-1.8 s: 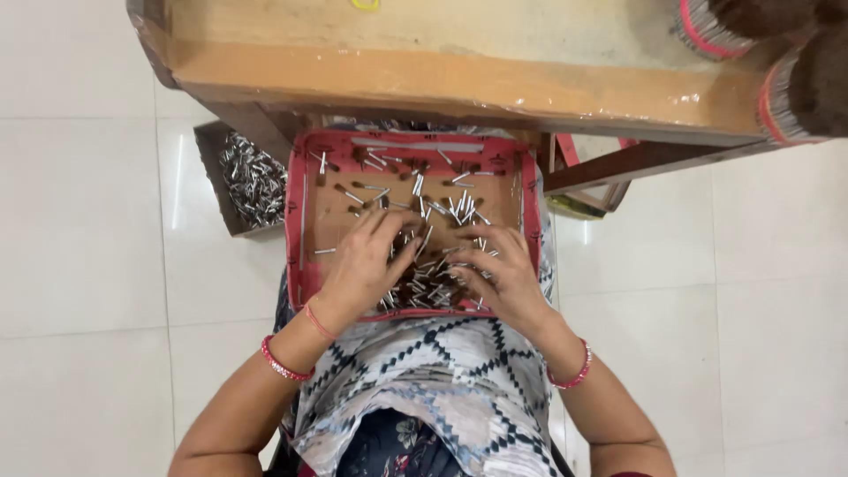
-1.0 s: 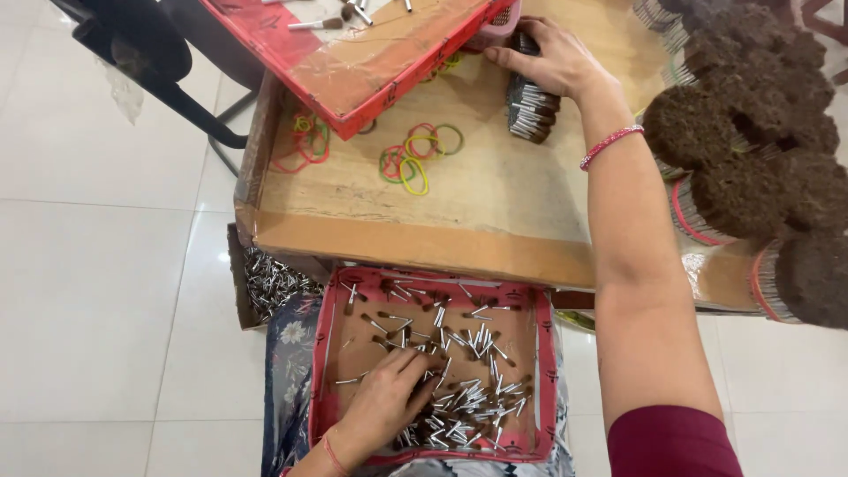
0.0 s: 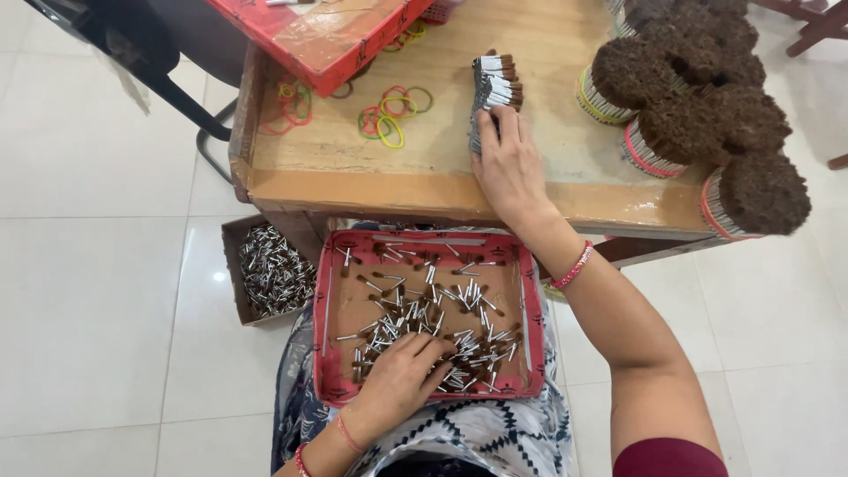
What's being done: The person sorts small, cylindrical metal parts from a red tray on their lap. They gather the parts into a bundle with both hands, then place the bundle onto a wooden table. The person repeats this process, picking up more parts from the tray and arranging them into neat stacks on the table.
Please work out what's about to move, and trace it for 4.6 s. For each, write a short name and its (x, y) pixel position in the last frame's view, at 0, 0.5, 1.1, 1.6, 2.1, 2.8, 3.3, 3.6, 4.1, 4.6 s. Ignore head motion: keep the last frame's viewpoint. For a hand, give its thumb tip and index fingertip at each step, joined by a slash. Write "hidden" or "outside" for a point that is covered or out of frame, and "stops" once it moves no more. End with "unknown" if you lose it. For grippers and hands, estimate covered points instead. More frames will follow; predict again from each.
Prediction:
handful of silver brush tips with brown bristles: (490, 135) (489, 130) (551, 144) (563, 173) (528, 249) (491, 297) (474, 279) (474, 276) (488, 281) (493, 282)
left hand: (447, 369)/(448, 353) (437, 377)/(438, 360) (469, 265)/(475, 242) (529, 185)/(529, 172) (504, 265)/(508, 223) (490, 342)/(520, 282) (451, 237)/(467, 223) (454, 236)/(467, 225) (501, 263)/(506, 237) (496, 260)/(497, 233)
right hand: (476, 153)/(482, 109) (489, 144)/(490, 116) (527, 150)/(533, 133) (545, 172)/(551, 155) (524, 242)/(522, 223) (468, 299)/(465, 273) (492, 265)/(476, 243) (496, 259)/(472, 245) (492, 257)/(464, 243) (502, 257)/(483, 244)

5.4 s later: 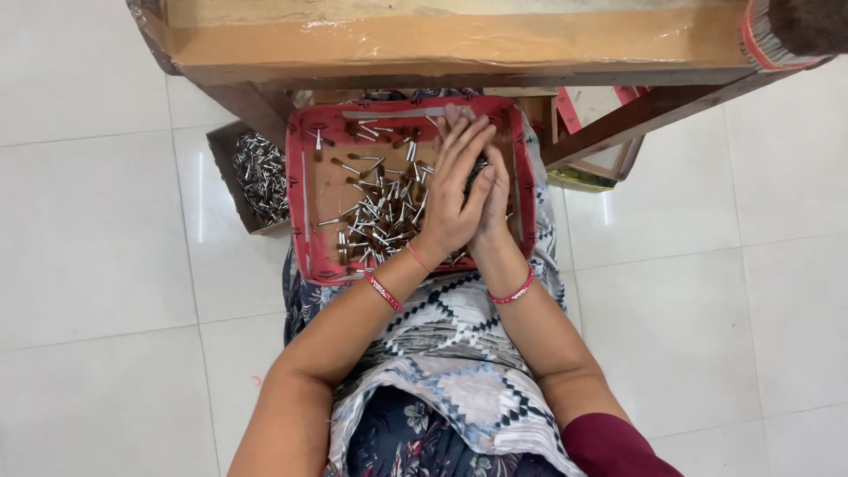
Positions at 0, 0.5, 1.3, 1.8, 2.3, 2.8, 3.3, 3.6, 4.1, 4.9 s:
handful of silver brush tips with brown bristles: (477, 176) (482, 179) (492, 174) (489, 174) (498, 181) (508, 183) (503, 173) (501, 154) (491, 165) (486, 168)
left hand: (490, 168)/(490, 127) (487, 159)/(493, 128) (497, 151)/(499, 120) (497, 152)/(496, 119) (508, 163)/(507, 131) (523, 166)/(530, 138) (520, 154)/(517, 120) (523, 136)/(515, 112) (469, 190)/(468, 175) (464, 194)/(468, 182)
right hand: (491, 151)/(466, 116) (490, 143)/(466, 130) (503, 135)/(479, 112) (503, 142)/(480, 115) (509, 149)/(487, 123) (526, 145)/(497, 120) (520, 150)/(499, 117) (524, 148)/(500, 116) (516, 144)/(499, 128) (511, 142)/(492, 137)

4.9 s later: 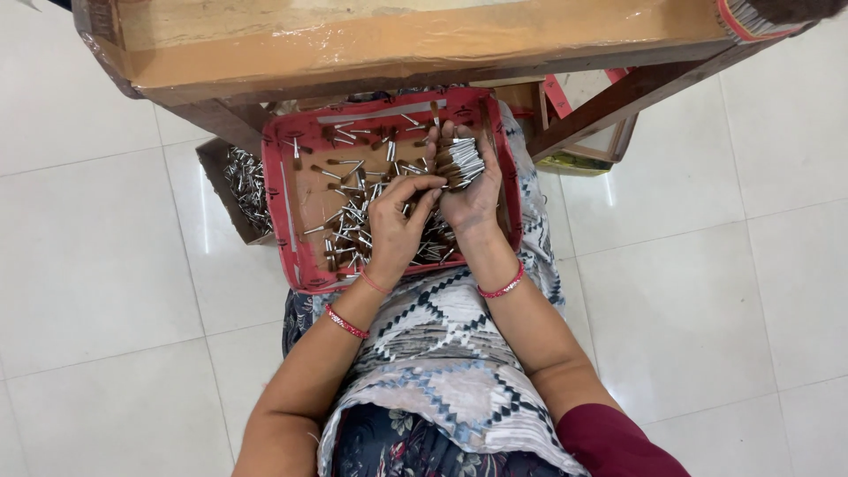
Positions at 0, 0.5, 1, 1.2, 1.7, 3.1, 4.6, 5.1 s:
handful of silver brush tips with brown bristles: (460, 163) (460, 164) (452, 169) (439, 177) (434, 184) (444, 178) (430, 175) (423, 179)
left hand: (435, 193)/(438, 181) (424, 205)/(422, 197) (436, 181)/(435, 167) (403, 148)/(397, 117) (403, 134)/(409, 121) (404, 185)/(401, 173) (423, 203)/(414, 199) (383, 144)/(383, 113)
right hand: (483, 134)/(462, 131) (485, 137)/(465, 130) (472, 141)/(452, 138) (460, 150)/(445, 143) (449, 155)/(434, 151) (464, 149)/(449, 144) (461, 150)/(426, 147) (440, 152)/(421, 150)

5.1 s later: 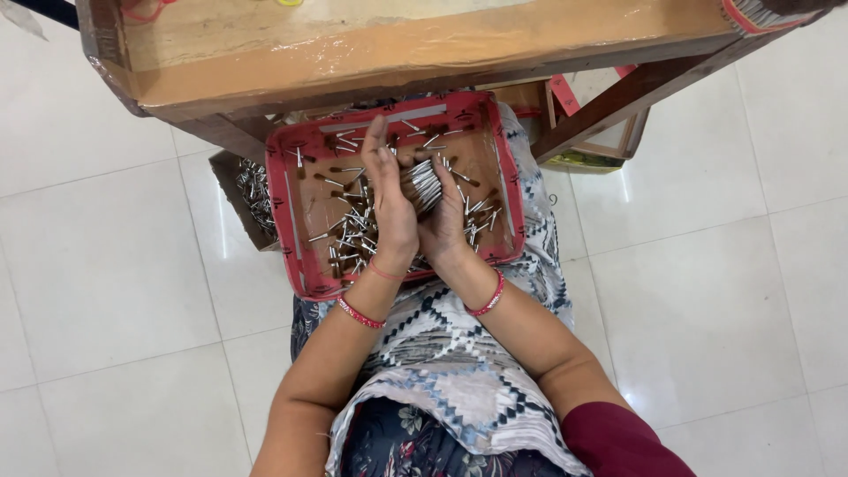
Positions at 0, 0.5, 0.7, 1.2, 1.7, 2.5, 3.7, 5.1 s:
handful of silver brush tips with brown bristles: (421, 186) (421, 188) (419, 187) (430, 185) (477, 183) (478, 177) (485, 178) (468, 174)
left hand: (380, 152)/(381, 121) (370, 143)/(388, 113) (372, 140)/(393, 112) (401, 142)/(407, 113) (485, 172)/(484, 137) (480, 149)/(479, 117) (489, 158)/(483, 121) (493, 158)/(491, 122)
right hand: (439, 158)/(420, 157) (455, 158)/(414, 151) (441, 159)/(411, 147) (456, 159)/(426, 154) (483, 151)/(458, 124) (495, 143)/(468, 117) (488, 135)/(465, 111) (496, 147)/(466, 108)

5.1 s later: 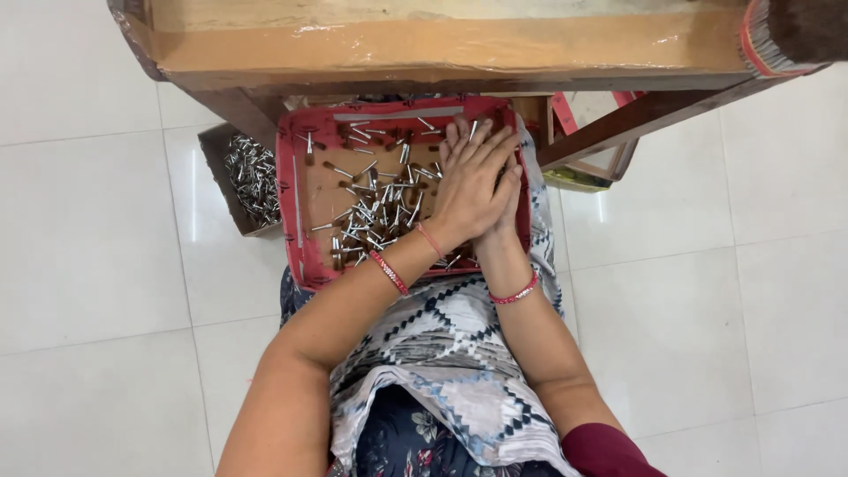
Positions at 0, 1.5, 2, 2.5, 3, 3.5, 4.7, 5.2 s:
handful of silver brush tips with brown bristles: (486, 183) (475, 172) (476, 173) (480, 169) (477, 170) (475, 177) (461, 176) (459, 172)
left hand: (516, 169)/(515, 135) (449, 144)/(457, 134) (454, 202)/(452, 193) (453, 202)/(451, 193) (445, 200)/(448, 188) (454, 176)/(454, 161) (451, 196)/(446, 187) (437, 191)/(432, 185)
right hand: (516, 160)/(490, 119) (508, 141)/(484, 132) (503, 146)/(489, 136) (518, 151)/(488, 134) (506, 147)/(486, 140) (500, 148)/(471, 148) (489, 148)/(458, 152) (505, 157)/(462, 141)

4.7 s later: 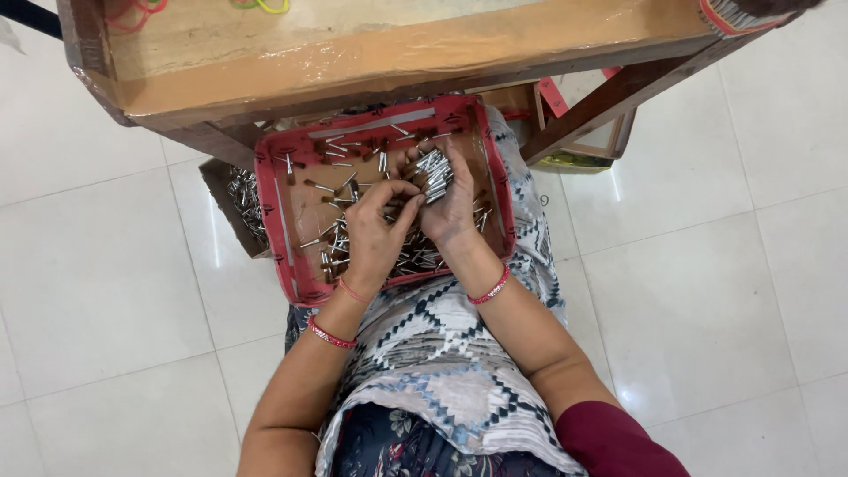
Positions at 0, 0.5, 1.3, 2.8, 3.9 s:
handful of silver brush tips with brown bristles: (429, 175) (428, 171) (423, 181) (401, 194) (449, 179)
left hand: (419, 197)/(412, 189) (408, 193)/(402, 187) (387, 175)/(383, 156) (361, 163)/(371, 129) (459, 151)/(451, 116)
right hand: (457, 141)/(426, 150) (473, 148)/(426, 139) (444, 152)/(427, 152) (413, 169)/(397, 161) (461, 155)/(439, 123)

